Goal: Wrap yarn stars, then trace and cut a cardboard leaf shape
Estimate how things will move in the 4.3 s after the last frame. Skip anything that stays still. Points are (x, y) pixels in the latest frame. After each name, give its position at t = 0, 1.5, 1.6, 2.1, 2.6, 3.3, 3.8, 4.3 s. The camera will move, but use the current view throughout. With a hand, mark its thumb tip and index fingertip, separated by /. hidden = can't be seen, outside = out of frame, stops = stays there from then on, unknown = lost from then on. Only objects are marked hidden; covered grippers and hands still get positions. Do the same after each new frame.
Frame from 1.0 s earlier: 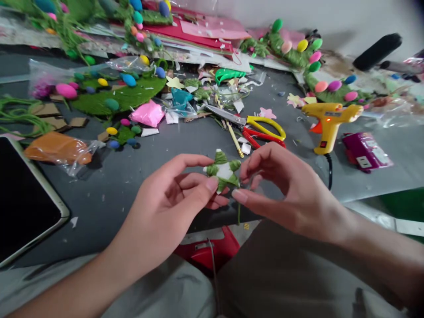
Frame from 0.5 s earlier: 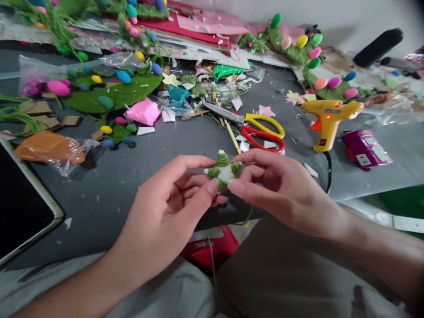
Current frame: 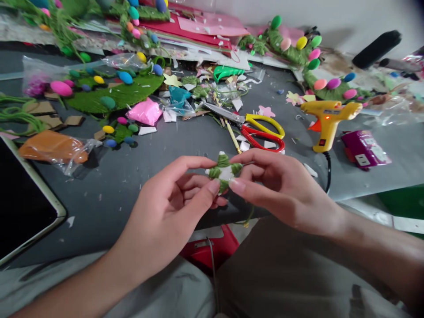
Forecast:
white star wrapped in green yarn: (225, 172) (215, 165) (213, 163) (205, 157) (222, 174) (219, 171) (217, 168) (206, 159)
left hand: (224, 183)/(219, 168) (213, 172)/(207, 160) (210, 171)/(205, 157) (202, 162)/(196, 148) (215, 180)/(215, 167) (217, 177)/(213, 162) (213, 175)/(209, 160) (203, 167)/(199, 153)
right hand: (226, 190)/(227, 172) (240, 177)/(243, 170) (241, 186)/(239, 172) (274, 238)/(262, 246) (298, 154)/(301, 153) (233, 190)/(228, 150) (241, 170)/(234, 159) (279, 125)/(286, 140)

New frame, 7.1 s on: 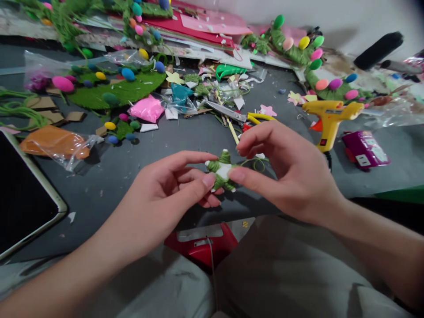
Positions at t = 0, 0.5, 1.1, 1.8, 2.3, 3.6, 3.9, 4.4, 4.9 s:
white star wrapped in green yarn: (223, 170) (224, 170) (223, 170) (221, 174) (222, 182) (222, 180) (221, 171) (216, 168) (220, 178)
left hand: (221, 175)/(220, 162) (222, 175)/(220, 161) (220, 175)/(218, 161) (214, 171)/(217, 154) (217, 176)/(221, 161) (215, 172)/(219, 157) (219, 175)/(218, 156) (227, 184)/(218, 161) (227, 193)/(225, 163)
right hand: (229, 172)/(239, 154) (223, 176)/(231, 157) (229, 165)/(233, 150) (237, 178)/(235, 161) (231, 173)/(230, 167) (226, 174)/(225, 171) (223, 172)/(229, 170) (221, 180)/(223, 167) (226, 180)/(229, 160)

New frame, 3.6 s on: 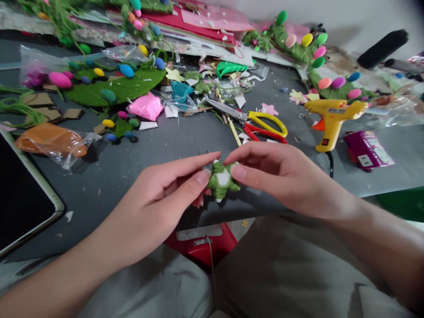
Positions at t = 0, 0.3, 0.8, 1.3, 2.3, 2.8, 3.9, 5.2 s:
white star wrapped in green yarn: (223, 179) (222, 171) (217, 168) (220, 177) (221, 173) (223, 175) (222, 174) (219, 174)
left hand: (215, 172)/(219, 156) (220, 175)/(219, 155) (227, 183)/(219, 160) (228, 193)/(226, 162) (223, 191)/(223, 159) (226, 194)/(226, 160) (224, 195)/(221, 161) (225, 190)/(222, 162)
right hand: (227, 174)/(226, 170) (223, 171)/(230, 169) (222, 179)/(224, 166) (227, 180)/(230, 160) (222, 182)/(224, 163) (220, 183)/(222, 163) (242, 157)/(242, 154) (233, 175)/(236, 185)

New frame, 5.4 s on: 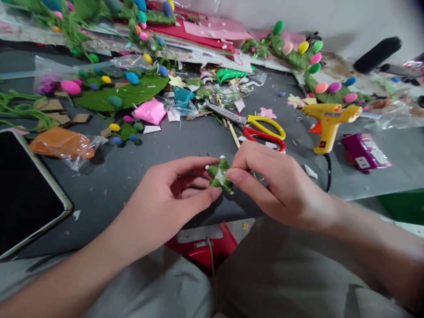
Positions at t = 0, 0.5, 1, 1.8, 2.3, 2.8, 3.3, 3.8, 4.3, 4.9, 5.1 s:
white star wrapped in green yarn: (221, 175) (219, 174) (217, 173) (218, 170) (216, 168) (217, 166) (215, 165) (213, 164) (212, 165) (212, 171) (214, 170)
left hand: (226, 190)/(222, 162) (223, 191)/(221, 161) (222, 191)/(219, 161) (218, 185)/(217, 158) (209, 187)/(207, 156) (214, 182)/(215, 155) (213, 181)/(214, 153) (214, 173)/(212, 153) (212, 169)/(212, 153) (215, 184)/(219, 152) (215, 184)/(218, 154)
right hand: (228, 174)/(242, 186) (238, 183)/(222, 183) (241, 192)/(223, 180) (254, 136)/(265, 159) (240, 154)/(236, 130) (216, 179)/(214, 151) (221, 157)/(218, 151) (224, 150)/(243, 164) (230, 167)/(228, 160) (223, 169)/(219, 165) (220, 169)/(214, 154)

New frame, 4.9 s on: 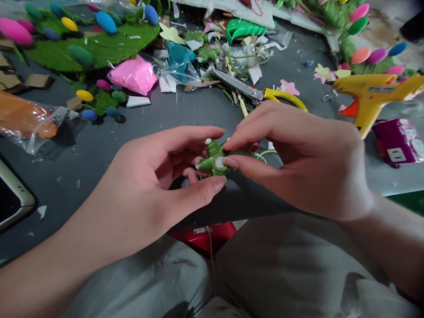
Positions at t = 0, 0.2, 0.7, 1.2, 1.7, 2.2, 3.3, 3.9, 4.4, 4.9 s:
white star wrapped in green yarn: (219, 162) (220, 160) (214, 150) (216, 150) (215, 155) (218, 159) (218, 155) (218, 152) (216, 149) (214, 151)
left hand: (221, 178)/(228, 134) (221, 178)/(228, 137) (214, 167)/(214, 131) (217, 163)/(216, 128) (220, 161)/(219, 130) (219, 164)/(219, 138) (223, 173)/(219, 137) (214, 166)/(216, 135) (210, 160)/(218, 129) (209, 159)/(224, 130)
right hand: (234, 160)/(229, 154) (229, 159)/(222, 137) (225, 166)/(228, 136) (241, 161)/(235, 161) (235, 164)/(227, 167) (236, 152)/(234, 158) (227, 157)/(229, 134) (228, 158)/(232, 134) (250, 156)/(246, 154) (240, 171)/(223, 159)

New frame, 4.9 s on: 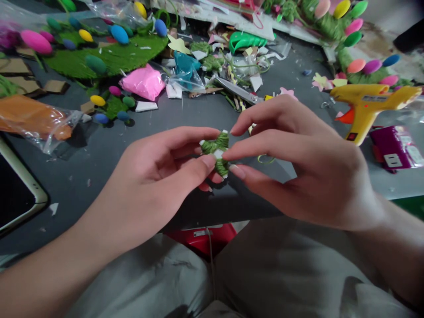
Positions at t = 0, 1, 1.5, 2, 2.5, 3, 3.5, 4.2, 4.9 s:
left hand: (213, 161)/(227, 135) (217, 155)/(221, 135) (222, 156)/(224, 135) (230, 162)/(228, 141) (226, 162)/(227, 146) (228, 158)/(227, 141) (224, 162)/(227, 141) (214, 150)/(217, 135) (219, 148)/(218, 134)
right hand: (241, 172)/(227, 161) (238, 172)/(221, 165) (251, 155)/(243, 151) (247, 150)/(237, 155) (248, 155)/(227, 166) (243, 156)/(225, 167) (242, 160)/(220, 167) (252, 165)/(242, 153) (256, 168)/(236, 153)

